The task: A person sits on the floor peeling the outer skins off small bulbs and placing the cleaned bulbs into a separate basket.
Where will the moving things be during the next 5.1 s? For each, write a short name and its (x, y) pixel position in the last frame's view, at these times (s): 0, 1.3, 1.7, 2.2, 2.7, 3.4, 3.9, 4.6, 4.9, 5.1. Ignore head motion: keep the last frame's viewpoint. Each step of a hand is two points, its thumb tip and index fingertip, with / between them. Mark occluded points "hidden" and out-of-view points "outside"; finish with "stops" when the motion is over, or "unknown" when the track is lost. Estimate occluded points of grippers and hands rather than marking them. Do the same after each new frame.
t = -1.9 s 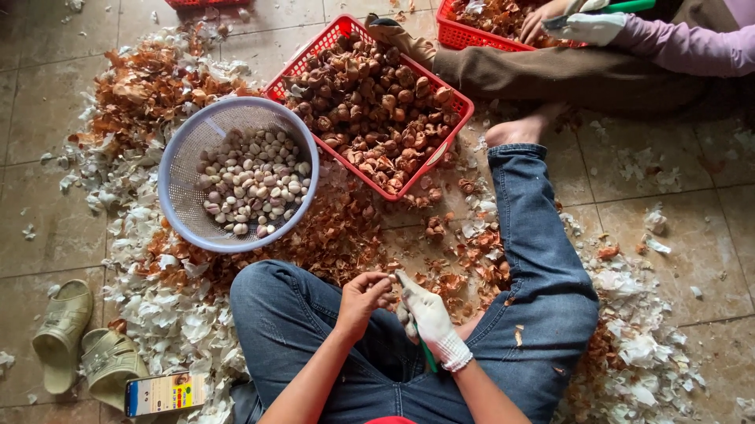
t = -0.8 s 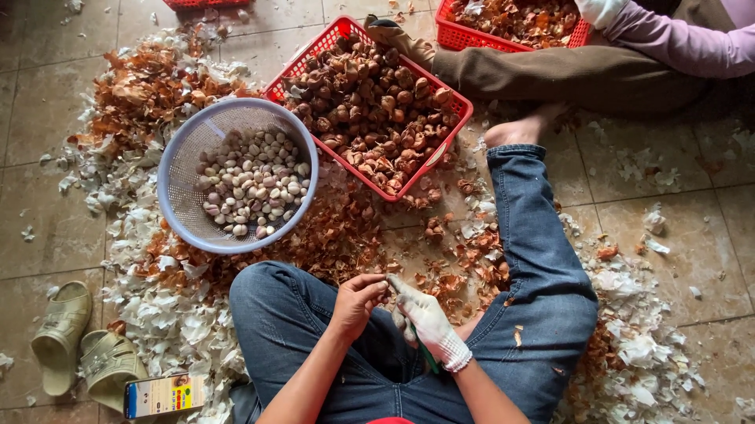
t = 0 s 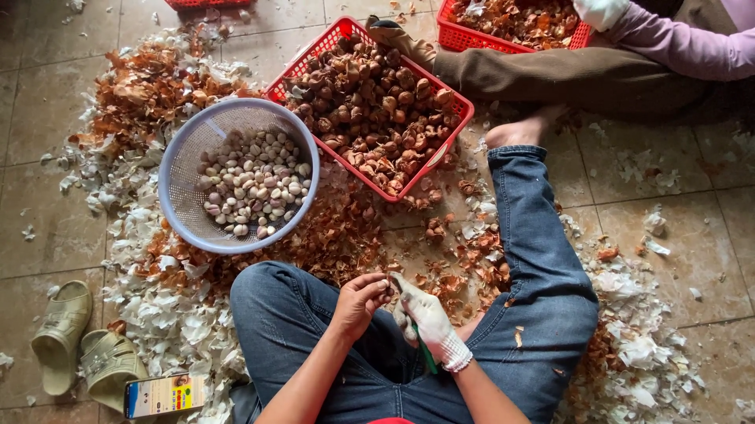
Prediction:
left hand: (380, 284)/(384, 277) (352, 265)/(350, 249) (326, 252)/(325, 228) (386, 284)/(385, 270) (387, 287)/(385, 273) (388, 284)/(388, 271) (387, 284)/(389, 272) (385, 285)/(384, 276) stops

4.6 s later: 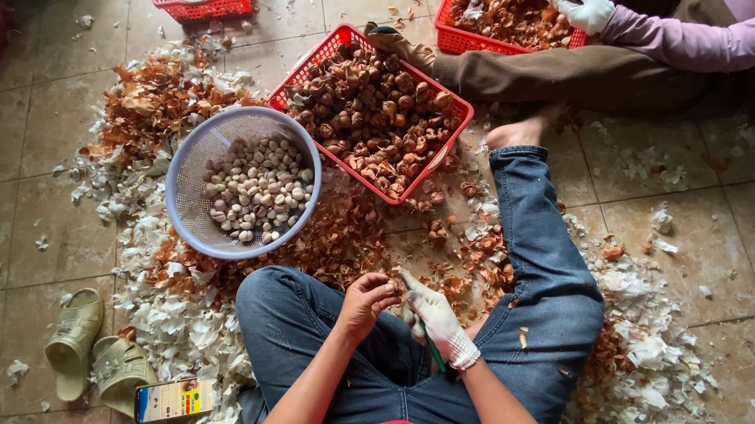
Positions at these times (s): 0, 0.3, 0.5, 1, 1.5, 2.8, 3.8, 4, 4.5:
left hand: (388, 288)/(386, 279) (387, 287)/(383, 279) (386, 288)/(384, 278) (385, 288)/(388, 277) (292, 225)/(271, 211) (389, 284)/(390, 271) (391, 289)/(391, 286) (382, 283)/(384, 280) (396, 295)/(396, 276)
right hand: (411, 295)/(402, 273) (406, 300)/(396, 276) (413, 290)/(404, 269) (415, 288)/(408, 267) (427, 283)/(424, 266) (405, 299)/(400, 274) (406, 296)/(395, 280) (415, 286)/(398, 295) (405, 300)/(400, 278)

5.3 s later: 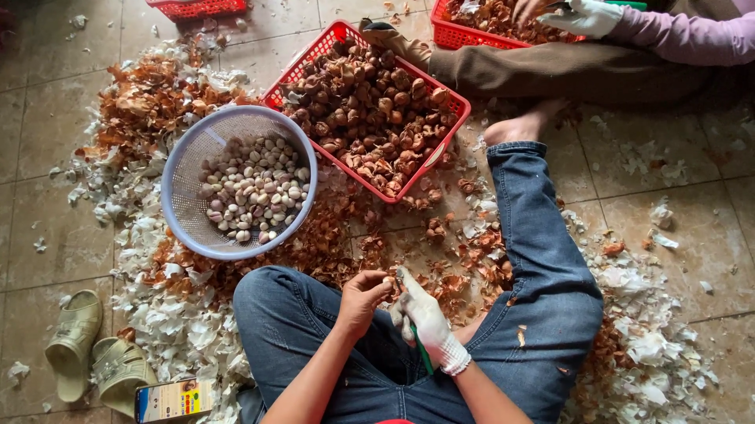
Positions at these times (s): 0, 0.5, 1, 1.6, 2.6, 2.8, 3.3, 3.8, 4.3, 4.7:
left hand: (386, 285)/(384, 275) (387, 286)/(388, 278) (387, 288)/(389, 276) (386, 289)/(387, 277) (384, 290)/(382, 272) (384, 291)/(381, 277) (383, 288)/(379, 274) (382, 288)/(379, 277) (332, 258)/(327, 249) (368, 233)/(374, 221)
right hand: (406, 294)/(400, 269) (416, 286)/(408, 262) (415, 287)/(398, 276) (416, 287)/(396, 283) (409, 293)/(391, 272) (410, 291)/(390, 275) (414, 285)/(394, 270) (415, 287)/(397, 269) (422, 283)/(409, 270) (421, 282)/(412, 267)

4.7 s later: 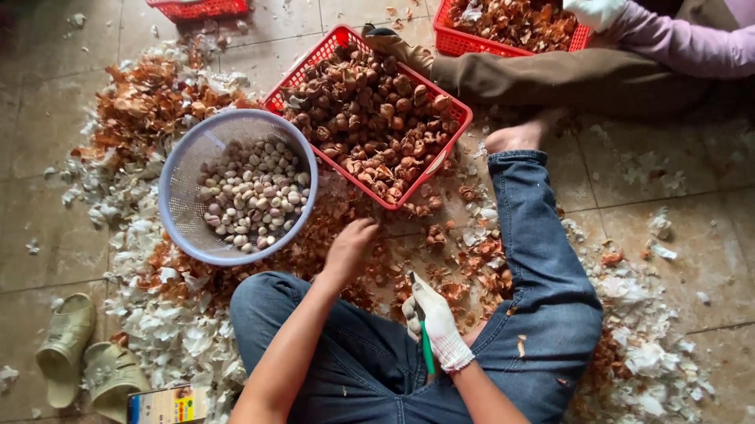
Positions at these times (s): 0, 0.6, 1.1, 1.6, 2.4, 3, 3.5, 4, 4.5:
small bulb: hidden hidden (389, 270) (389, 282) stops
left hand: (368, 237)/(373, 225) (370, 243)/(373, 233) (381, 276)/(387, 257) (393, 294)/(386, 280) (377, 283)/(381, 272) (379, 280)/(374, 274) (387, 288)/(386, 276) (390, 291)/(389, 283) (387, 289)/(386, 274)
right hand: (420, 288)/(411, 272) (418, 289)/(411, 270) (408, 294)/(401, 269) (408, 292)/(395, 275) (416, 281)/(404, 272) (412, 294)/(401, 271) (399, 307)/(400, 273) (396, 307)/(396, 278) (423, 284)/(417, 265)

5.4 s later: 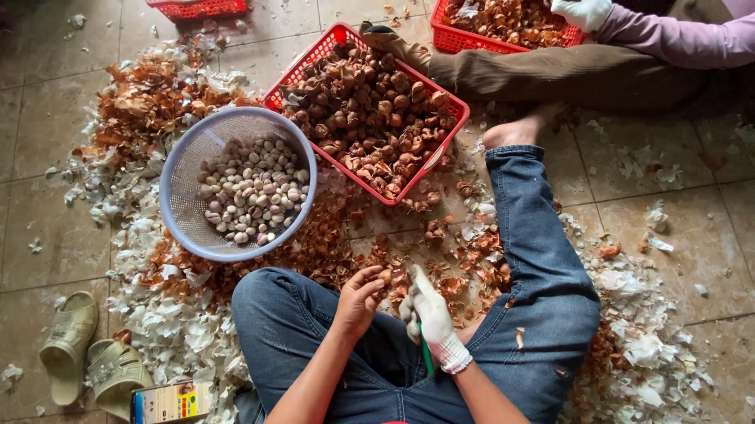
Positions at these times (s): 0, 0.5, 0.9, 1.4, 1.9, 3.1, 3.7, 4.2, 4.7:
left hand: (378, 283)/(380, 269) (392, 289)/(388, 276) (390, 289)/(391, 278) (386, 284)/(390, 271) (391, 284)/(391, 281) (385, 283)/(392, 276) (383, 285)/(390, 273) (386, 285)/(387, 281) (388, 288)/(385, 286)
right hand: (415, 292)/(412, 265) (402, 299)/(398, 274) (413, 282)/(399, 281) (408, 295)/(397, 271) (410, 291)/(395, 285) (419, 285)/(399, 281) (422, 281)/(407, 276) (404, 295)/(399, 268) (423, 281)/(412, 287)

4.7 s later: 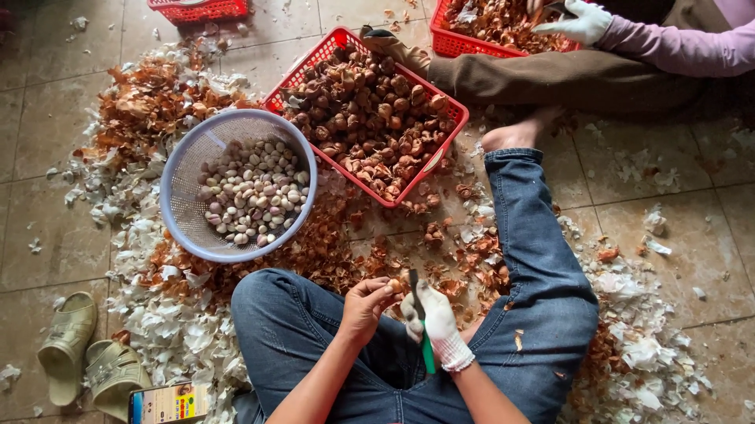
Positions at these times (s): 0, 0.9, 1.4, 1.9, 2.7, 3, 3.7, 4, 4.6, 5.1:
left hand: (387, 291)/(385, 289) (397, 299)/(392, 294) (386, 286)/(386, 273) (392, 293)/(391, 282) (388, 295)/(392, 277) (388, 293)/(384, 279) (386, 294)/(383, 276) stops
right hand: (422, 283)/(411, 289) (410, 290)/(394, 279) (413, 291)/(401, 273) (415, 287)/(398, 283) (420, 284)/(404, 293) (406, 299)/(399, 274) (403, 299)/(394, 275) (420, 286)/(402, 279) (414, 290)/(396, 292) (407, 293)/(389, 278)

